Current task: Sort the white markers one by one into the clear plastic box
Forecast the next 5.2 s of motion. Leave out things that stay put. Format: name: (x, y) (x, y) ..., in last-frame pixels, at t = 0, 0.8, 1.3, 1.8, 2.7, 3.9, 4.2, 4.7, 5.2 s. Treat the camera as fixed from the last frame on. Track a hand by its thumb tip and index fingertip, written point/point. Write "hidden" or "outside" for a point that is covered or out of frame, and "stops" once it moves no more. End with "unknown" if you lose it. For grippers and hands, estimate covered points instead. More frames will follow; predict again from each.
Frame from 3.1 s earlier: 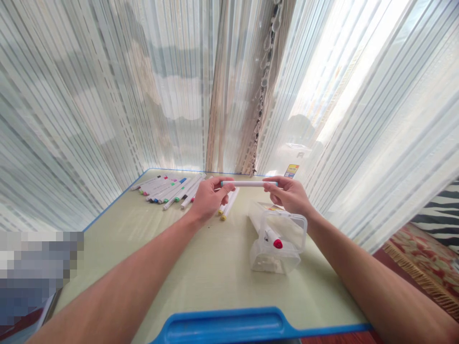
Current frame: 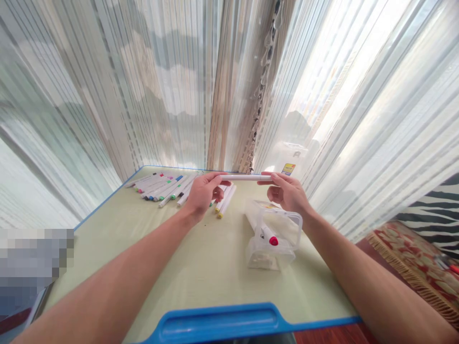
white marker with teal ends: (246, 177) (246, 183) (245, 180) (245, 174) (250, 182) (252, 182) (253, 186) (253, 188) (251, 185)
left hand: (225, 177)/(230, 176) (238, 185)/(227, 184) (232, 181)/(228, 181) (224, 175)/(225, 175) (240, 181)/(229, 178) (233, 185)/(230, 181) (236, 191)/(229, 187) (237, 190)/(231, 187) (228, 187)/(231, 184)
right hand: (270, 174)/(261, 175) (260, 184)/(262, 185) (265, 178)/(260, 179) (269, 168)/(259, 172) (266, 187)/(262, 190) (277, 185)/(268, 183) (271, 190)/(269, 189) (269, 193)/(269, 190) (271, 188)/(269, 186)

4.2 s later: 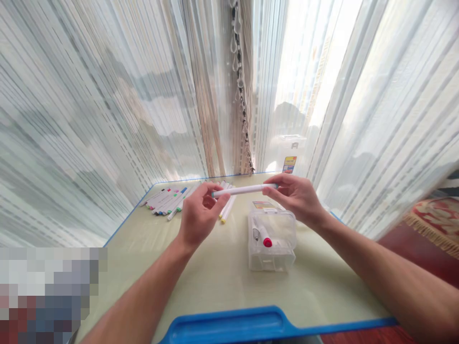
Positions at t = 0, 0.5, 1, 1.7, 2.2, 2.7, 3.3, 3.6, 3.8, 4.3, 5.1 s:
left hand: (229, 196)/(223, 194) (230, 196)/(225, 193) (221, 194)/(226, 190) (221, 193)/(226, 189) (230, 198)/(228, 196) (230, 196)/(227, 197) (217, 190)/(226, 190) (217, 189)/(225, 191) (217, 190)/(225, 191) (221, 190)/(226, 192) (234, 198)/(230, 197)
right hand: (263, 191)/(264, 189) (262, 194)/(265, 190) (265, 188)/(264, 186) (271, 181)/(267, 180) (266, 188)/(266, 183) (263, 192)/(264, 186) (271, 181)/(265, 181) (271, 181)/(265, 182) (269, 181)/(265, 184) (268, 184)/(265, 182) (260, 199)/(269, 191)

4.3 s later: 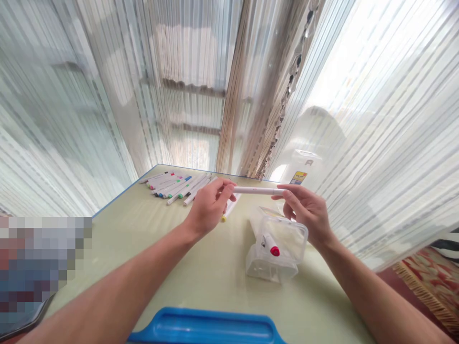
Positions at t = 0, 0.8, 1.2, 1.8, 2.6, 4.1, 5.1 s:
white marker with teal ends: (257, 190) (259, 196) (257, 197) (257, 195) (258, 196) (258, 199) (258, 199)
left hand: (235, 186)/(237, 190) (246, 197)/(240, 196) (243, 196)/(239, 196) (240, 194)/(240, 194) (244, 196)/(240, 196) (245, 200)/(240, 199) (244, 200)/(239, 199)
right hand: (283, 192)/(279, 189) (271, 205)/(280, 199) (272, 204)/(274, 199) (276, 199)/(273, 196) (271, 204)/(274, 198) stops

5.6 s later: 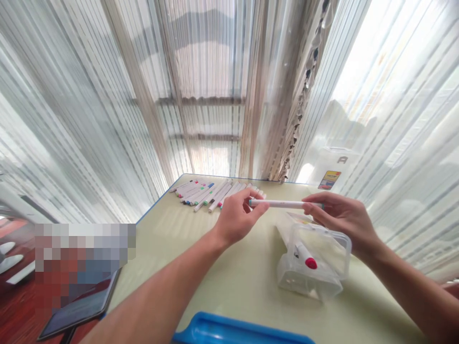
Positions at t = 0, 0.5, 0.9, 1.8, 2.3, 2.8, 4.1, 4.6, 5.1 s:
left hand: (270, 205)/(263, 205) (269, 203)/(262, 204) (268, 201)/(260, 202) (271, 204)/(262, 204) (269, 202)/(264, 201) (258, 193)/(263, 195) (268, 199)/(260, 198) (273, 204)/(261, 203) (264, 194)/(263, 195)
right hand: (302, 208)/(303, 207) (302, 207)/(302, 206) (303, 208)/(303, 204) (303, 208)/(304, 205) (304, 206)/(305, 202) (314, 194)/(304, 192) (309, 198)/(306, 197) (304, 207)/(308, 203) (310, 196)/(306, 198)

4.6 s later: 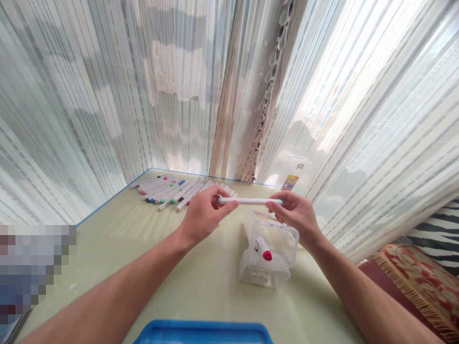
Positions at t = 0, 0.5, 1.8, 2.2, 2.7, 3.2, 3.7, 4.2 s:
left hand: (240, 203)/(230, 202) (233, 193)/(232, 194) (228, 192)/(229, 190) (230, 195)/(230, 191) (236, 199)/(236, 192) (234, 196)/(235, 191) stops
right hand: (267, 206)/(270, 202) (272, 196)/(269, 198) (270, 197)/(267, 193) (269, 199)/(267, 194) (263, 202)/(263, 198) stops

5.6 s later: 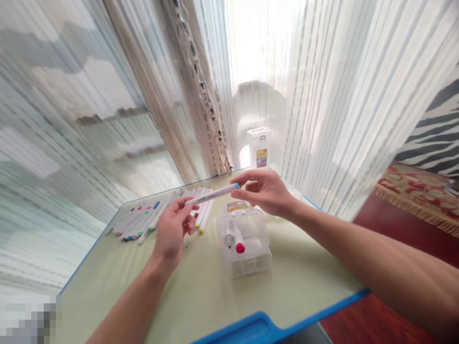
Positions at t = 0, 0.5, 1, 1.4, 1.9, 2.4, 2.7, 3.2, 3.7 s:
left hand: (196, 203)/(194, 200) (195, 203)/(191, 199) (191, 202)/(192, 196) (190, 202)/(193, 196) (190, 201)/(195, 198) (188, 201)/(194, 199) (189, 200)/(195, 205) (187, 197)/(196, 210) (194, 201)/(199, 201)
right hand: (231, 198)/(230, 187) (234, 189)/(232, 183) (236, 187)/(236, 183) (234, 190)/(237, 185) (235, 188)/(238, 186) (235, 187)/(236, 182) (236, 186)/(238, 184) (233, 191)/(237, 188) (234, 189)/(237, 188)

